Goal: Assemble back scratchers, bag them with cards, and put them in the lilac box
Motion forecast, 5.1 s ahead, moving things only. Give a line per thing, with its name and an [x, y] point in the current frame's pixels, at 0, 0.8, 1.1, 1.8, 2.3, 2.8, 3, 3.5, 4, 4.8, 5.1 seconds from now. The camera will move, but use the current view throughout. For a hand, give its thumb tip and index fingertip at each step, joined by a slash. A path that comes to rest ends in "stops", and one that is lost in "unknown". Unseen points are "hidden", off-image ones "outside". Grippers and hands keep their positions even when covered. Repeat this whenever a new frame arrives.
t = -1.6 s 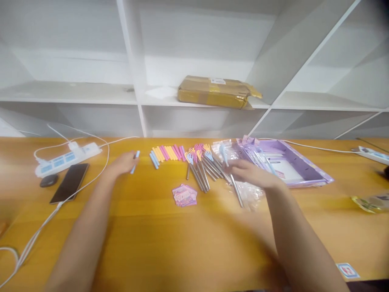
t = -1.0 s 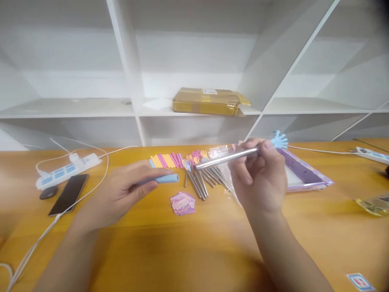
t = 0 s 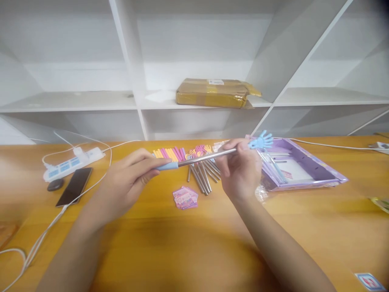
telescopic metal rod with blue claw: [224, 152] [222, 158] [208, 152] [203, 161] [202, 166] [191, 164] [187, 169] [182, 169] [181, 169] [181, 163] [184, 151]
left hand: [153, 170]/[170, 162] [154, 173]/[172, 163] [154, 169]/[169, 158] [156, 172]/[166, 165] [168, 174]/[174, 169] [158, 172]/[164, 166] [165, 178]/[166, 171] [169, 172]/[171, 168] [167, 172]/[169, 168] [159, 166]/[164, 163] [143, 155]/[146, 153]
right hand: [242, 140]/[226, 150] [234, 154]/[215, 159] [218, 149]/[202, 148] [224, 148]/[220, 158] [215, 155]/[213, 165] [205, 164]/[196, 157] [206, 165]/[195, 166] [187, 172]/[186, 168] [187, 172]/[186, 169] [206, 161]/[196, 162] [223, 150]/[213, 150]

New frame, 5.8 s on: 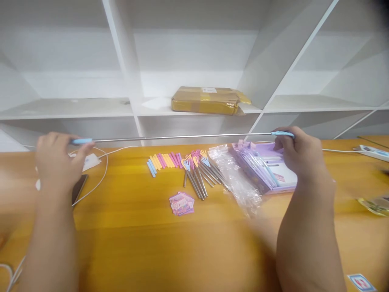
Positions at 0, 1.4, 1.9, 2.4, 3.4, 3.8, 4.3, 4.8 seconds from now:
light blue handle sleeve: [79, 141] [91, 147] [124, 153] [154, 169] [158, 172] [158, 177] [157, 173] hidden
telescopic metal rod with blue claw: [188, 136] [195, 138] [190, 143] [175, 166] [179, 172] [179, 177] [177, 173] [176, 176]
left hand: [92, 142]/[83, 142] [103, 146]/[90, 154] [134, 153]/[126, 160] [161, 167]/[151, 174] [166, 176]/[157, 173] [163, 180]/[157, 176] [159, 175]/[155, 173] [152, 177]/[163, 175]
right hand: [281, 138]/[272, 133] [288, 142]/[280, 128] [246, 140]/[237, 136] [197, 169]/[188, 163] [202, 177]/[195, 175] [192, 180]/[192, 181] [200, 172]/[190, 174] [186, 178]/[187, 182]

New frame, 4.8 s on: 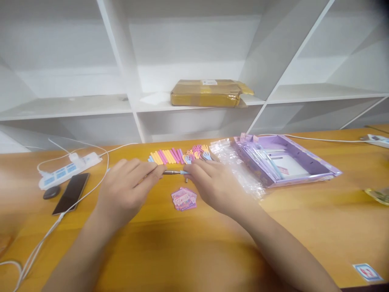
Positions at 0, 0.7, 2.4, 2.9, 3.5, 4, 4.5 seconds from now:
light blue handle sleeve: hidden hidden [85, 144] [98, 151] [135, 158] [151, 163] [158, 168]
telescopic metal rod with blue claw: [177, 172] [179, 159] [197, 130] [205, 137] [191, 144] [177, 160] [177, 165]
left hand: [153, 174]/[164, 171] [138, 162]/[147, 162] [99, 143]/[86, 150] [111, 149]/[96, 154] [145, 156]/[130, 163] [160, 163]/[148, 168] [167, 169]/[155, 172]
right hand: [188, 174]/[189, 178] [213, 155]/[204, 156] unknown

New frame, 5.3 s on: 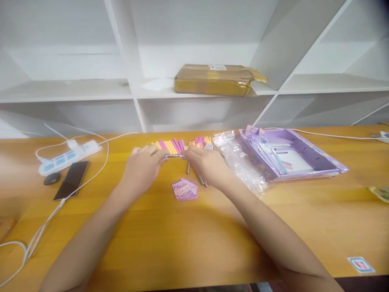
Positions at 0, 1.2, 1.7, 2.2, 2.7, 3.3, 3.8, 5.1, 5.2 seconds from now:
light blue handle sleeve: [163, 157] hidden hidden [96, 131] [99, 133] [100, 132] [100, 128] [144, 162] [147, 160]
telescopic metal rod with blue claw: [177, 156] [174, 154] [181, 132] [190, 124] [195, 121] [194, 123] [200, 120] [178, 160] [178, 160]
left hand: [164, 158]/[166, 156] [159, 156]/[163, 155] [125, 138]/[128, 135] [107, 132]/[101, 131] [108, 133]/[104, 132] [107, 132]/[104, 132] [106, 129]/[104, 130] [172, 162]/[163, 163] [170, 161]/[163, 162]
right hand: [188, 156]/[184, 158] [195, 154]/[192, 155] [238, 128]/[230, 131] [269, 119]/[264, 120] [277, 118]/[274, 114] [271, 120]/[266, 117] [277, 119]/[273, 117] [191, 164]/[178, 161] [189, 164]/[178, 161]

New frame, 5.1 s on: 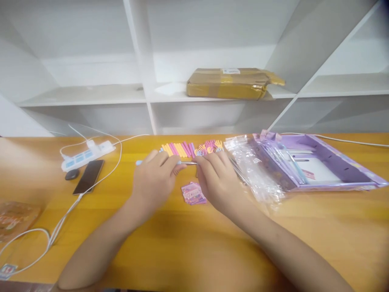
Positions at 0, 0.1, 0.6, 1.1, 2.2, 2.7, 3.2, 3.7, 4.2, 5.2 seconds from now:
light blue handle sleeve: [158, 163] [160, 161] [172, 168] [170, 164] [81, 129] [105, 129] [115, 130] [122, 132] [152, 156] [177, 170]
telescopic metal rod with blue claw: [191, 163] [190, 163] [202, 172] [197, 168] [210, 131] [218, 120] [221, 120] [210, 127] [192, 149] [193, 155]
left hand: [184, 165]/[176, 165] [182, 164]/[175, 164] [195, 174]/[190, 172] [189, 169]/[184, 170] [100, 127]/[97, 128] [116, 129]/[111, 131] [124, 130]/[121, 131] [134, 133]/[130, 134] [172, 153]/[169, 158] [177, 175]/[174, 174]
right hand: [203, 168]/[191, 164] [201, 167]/[190, 164] [210, 172]/[203, 170] [203, 168]/[196, 168] [312, 136]/[313, 144] [344, 118]/[336, 109] [358, 122]/[344, 108] [304, 129]/[291, 124] [224, 150]/[211, 143] unknown

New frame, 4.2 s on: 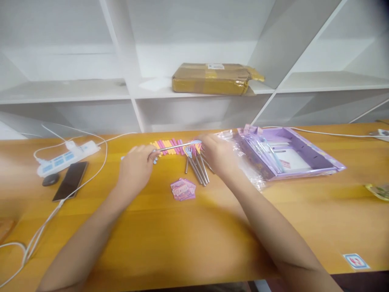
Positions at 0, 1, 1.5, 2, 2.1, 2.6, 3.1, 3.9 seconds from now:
light blue handle sleeve: [137, 155] [164, 168] [166, 167] [166, 166] [165, 165] [175, 183] [171, 169] hidden
telescopic metal rod with blue claw: [178, 146] [179, 152] [182, 151] [182, 150] [179, 146] [199, 160] [190, 141] [179, 180]
clear plastic bag: hidden hidden [245, 166] [247, 164] [249, 160] [202, 135] [154, 129] [66, 108]
left hand: [157, 151]/[155, 156] [164, 173]/[161, 172] [167, 171]/[163, 174] [167, 170]/[166, 168] [166, 168]/[166, 160] [187, 189]/[195, 184] [186, 175]/[182, 182] [139, 141]/[141, 150]

